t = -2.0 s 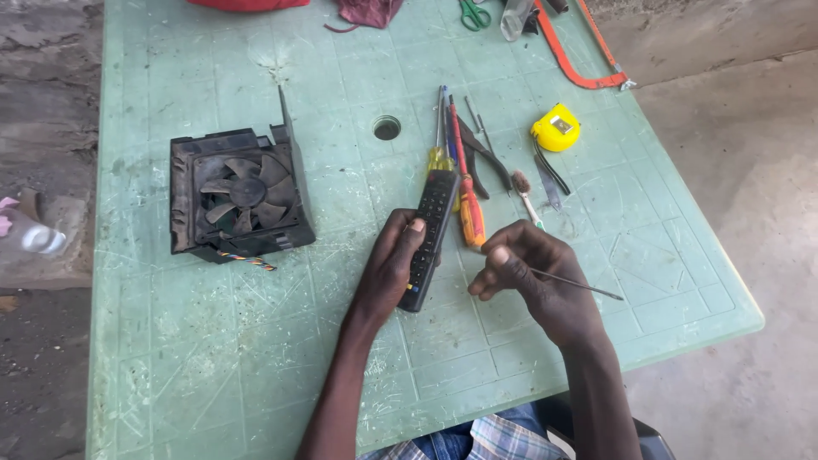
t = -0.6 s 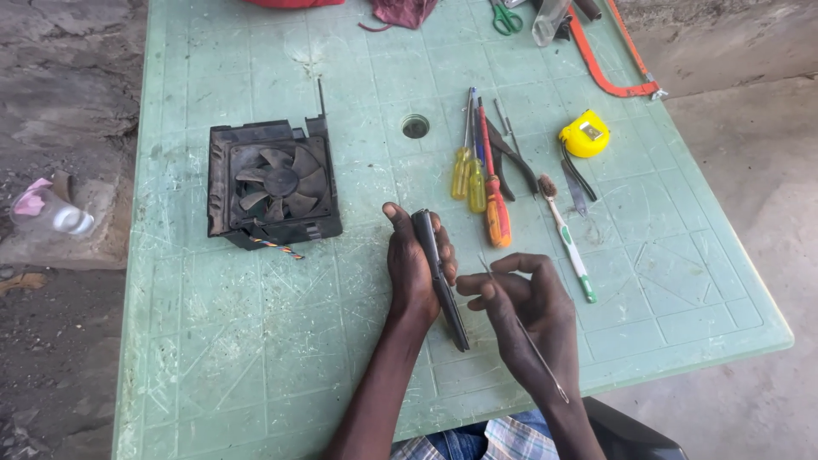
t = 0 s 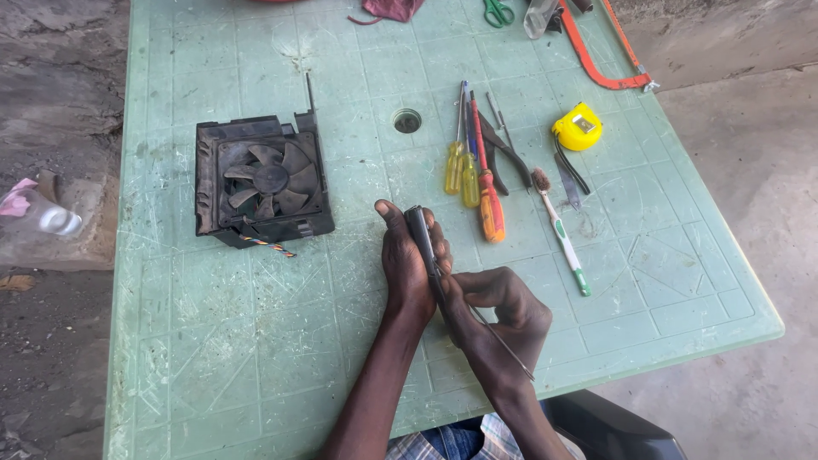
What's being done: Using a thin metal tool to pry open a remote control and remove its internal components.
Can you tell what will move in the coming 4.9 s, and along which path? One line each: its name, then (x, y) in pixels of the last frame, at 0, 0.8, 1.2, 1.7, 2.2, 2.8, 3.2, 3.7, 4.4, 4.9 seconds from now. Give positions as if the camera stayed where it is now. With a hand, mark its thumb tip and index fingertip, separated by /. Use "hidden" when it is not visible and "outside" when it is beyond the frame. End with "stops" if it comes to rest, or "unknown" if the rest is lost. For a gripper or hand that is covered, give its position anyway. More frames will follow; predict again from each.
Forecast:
thin metal pry tool: (487, 326) (451, 314) (516, 295) (484, 307) (441, 291) (444, 290) (447, 288) (454, 287) (459, 296) (458, 273)
left hand: (373, 203)/(437, 227) (372, 204)/(435, 231) (377, 205)/(425, 225) (378, 199)/(430, 228) (377, 201)/(434, 231) (371, 200)/(431, 227) (380, 202)/(442, 232) (380, 203)/(443, 235) (370, 200)/(434, 231) (388, 203)/(442, 207)
right hand: (445, 282)/(465, 309) (433, 295)/(449, 328) (489, 279)/(489, 286) (482, 305)/(480, 283) (451, 302)/(444, 306) (455, 296)/(448, 300) (456, 291)/(451, 299) (462, 296)/(450, 296) (469, 314)/(460, 308) (463, 283)/(453, 264)

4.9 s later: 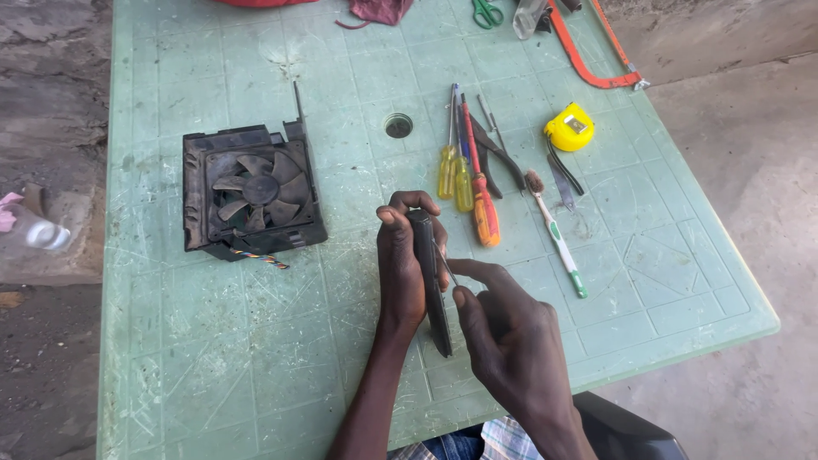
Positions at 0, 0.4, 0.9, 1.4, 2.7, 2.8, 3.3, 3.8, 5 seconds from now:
black remote control: (432, 284) (431, 282) (430, 285) (430, 289) (415, 280) (417, 281) (414, 292) (431, 289) (427, 297)
thin metal pry tool: (454, 282) (448, 279) (445, 292) (444, 294) (424, 302) (424, 305) (419, 302) hidden (435, 305)
left hand: (380, 213)/(435, 214) (387, 210)/(437, 215) (379, 210)/(427, 225) (373, 209)/(424, 224) (367, 213)/(414, 228) (379, 213)/(416, 227) (385, 208)/(413, 226) (410, 213)/(429, 232) (401, 213)/(427, 231)
right hand: (459, 293)/(448, 272) (458, 300)/(435, 260) (460, 310)/(430, 275) (453, 305)/(431, 278) (438, 331)/(427, 296) (434, 327)/(424, 297) (431, 320)/(412, 301) (445, 312)/(434, 291) (449, 324)/(436, 303)

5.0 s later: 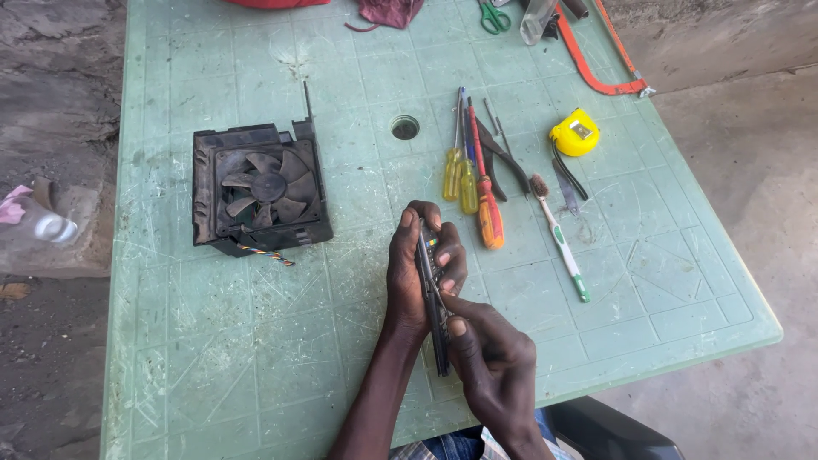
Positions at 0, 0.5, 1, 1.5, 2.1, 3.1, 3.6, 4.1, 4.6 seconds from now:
black remote control: (433, 296) (434, 295) (440, 298) (441, 285) (438, 289) (435, 294) (422, 282) (430, 301) (429, 308)
thin metal pry tool: (441, 304) (447, 310) (452, 311) (444, 290) (451, 292) (431, 255) (464, 284) (460, 297) (462, 300)
left hand: (410, 212)/(434, 231) (403, 210)/(429, 227) (417, 215)/(439, 232) (419, 213)/(437, 234) (397, 212)/(431, 226) (415, 213)/(428, 211) (393, 213)/(415, 210) (417, 221)/(423, 223) (401, 231)/(406, 233)
right hand: (454, 323)/(442, 302) (461, 329)/(444, 322) (464, 318)/(443, 312) (453, 320)/(447, 299) (461, 306)/(442, 298) (471, 280)/(452, 266) (424, 303)/(444, 283) (437, 301)/(428, 296) (438, 307)/(430, 302)

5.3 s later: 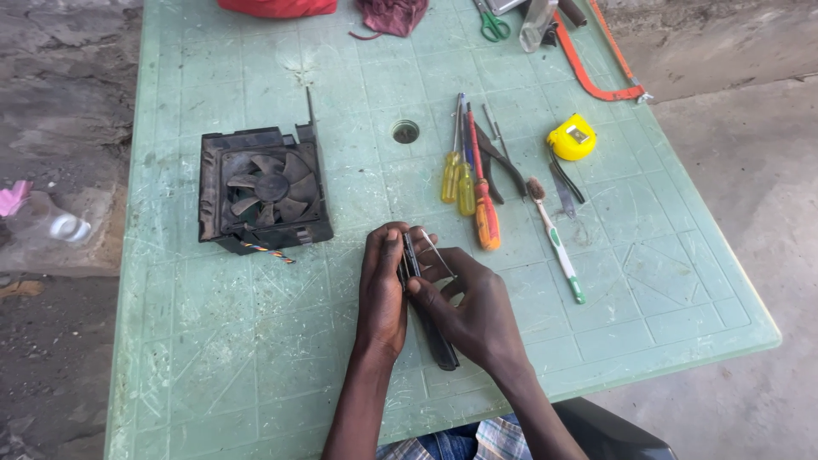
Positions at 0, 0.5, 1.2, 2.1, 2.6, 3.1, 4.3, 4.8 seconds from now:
black remote control: (426, 304) (423, 293) (433, 298) (447, 296) (445, 295) (437, 279) (408, 281) (401, 272)
thin metal pry tool: (447, 267) (444, 269) (460, 261) (478, 262) (483, 268) (484, 276) (450, 316) (454, 358)
short black casing piece with battery slots: hidden (406, 269) (399, 270) (374, 262) (365, 266) (340, 295) stops
long black casing piece: hidden hidden (443, 328) (453, 323) (451, 322) (434, 306) (415, 309) (415, 299)
left hand: (394, 231)/(407, 227) (395, 237)/(403, 229) (384, 239)/(394, 231) (351, 241)/(367, 231) (367, 264)/(367, 249) (451, 317)/(436, 277) (377, 235)/(411, 254) (350, 238)/(400, 249)
right hand: (404, 277)/(420, 257) (425, 279)/(427, 267) (443, 273)/(441, 263) (461, 270)/(459, 265) (460, 270)/(455, 266) (454, 269)/(452, 268) (464, 344)/(453, 313) (460, 377)/(452, 352)

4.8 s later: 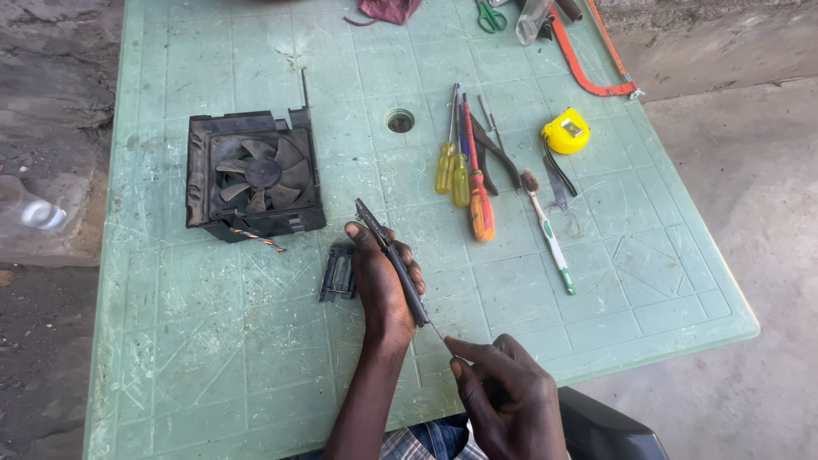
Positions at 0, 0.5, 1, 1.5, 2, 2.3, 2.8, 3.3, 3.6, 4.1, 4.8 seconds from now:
black remote control: (395, 262) (394, 265) (391, 253) (386, 257) (397, 241) (390, 249) (388, 242) (395, 237) (398, 240) (408, 243) (418, 264)
thin metal pry tool: (449, 348) (445, 340) (443, 327) (433, 300) (440, 284) (437, 285) (466, 290) (440, 266) (435, 262) (436, 263) (466, 268)
long black casing piece: (409, 289) (412, 294) (423, 298) (425, 286) (420, 256) (413, 260) (411, 258) (414, 257) (414, 262) (420, 271) (399, 288)
left hand: (343, 227)/(394, 239) (364, 208)/(387, 245) (420, 222)/(389, 239) (412, 225)/(385, 243) (439, 252)/(398, 241) (435, 251)/(390, 239) (428, 240)/(390, 236) (432, 245)/(395, 229) (434, 265)/(392, 225) (442, 282)/(403, 231) (419, 294)/(399, 247)
right hand: (455, 366)/(446, 341) (453, 359)/(443, 334) (452, 338)/(435, 323) (440, 311)/(443, 318) (449, 293)/(452, 297) (443, 297)/(449, 301) (478, 300)/(466, 290) (447, 278)/(439, 266) (445, 273)/(434, 265) stops

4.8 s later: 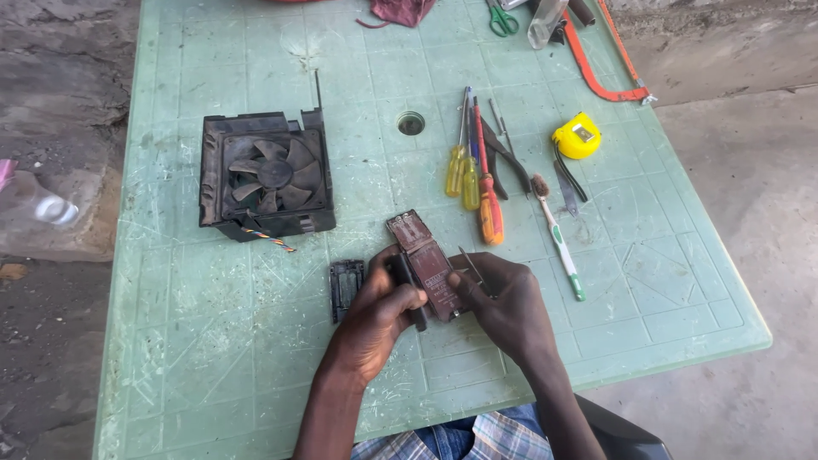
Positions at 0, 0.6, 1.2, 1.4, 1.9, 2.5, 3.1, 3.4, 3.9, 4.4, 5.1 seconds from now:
black remote control: (428, 266) (439, 269) (439, 269) (439, 269) (439, 269) (439, 269) (439, 269) (439, 269) (439, 273) (443, 266) (452, 272)
thin metal pry tool: (476, 271) (518, 279) (519, 282) (517, 282) (429, 285) (333, 288) hidden hidden hidden hidden (496, 270)
short black casing piece with battery slots: (346, 287) (346, 287) (346, 287) (346, 287) (345, 295) (323, 303) (274, 271) stops
long black casing piece: (409, 290) (296, 311) (285, 297) (287, 300) (288, 320) (266, 313) (228, 287) (206, 294) stops
left hand: (428, 296)/(409, 249) (308, 309)/(294, 260) (270, 292)/(264, 266) (266, 299)/(272, 273) (303, 343)/(293, 291) (275, 334)/(281, 285) (235, 313)/(229, 259) (352, 283)/(352, 255) (427, 265)/(442, 236) (429, 260)/(433, 229) (429, 266)/(424, 247)
right hand: (450, 275)/(449, 269) (496, 281)/(497, 269) (497, 284)/(498, 272) (494, 285)/(495, 272) (381, 289)/(328, 275) (326, 329)/(331, 286) (323, 301)/(315, 254) (454, 292)/(467, 259) (435, 306)/(460, 265) (448, 301)/(462, 259) (467, 289)/(465, 263)

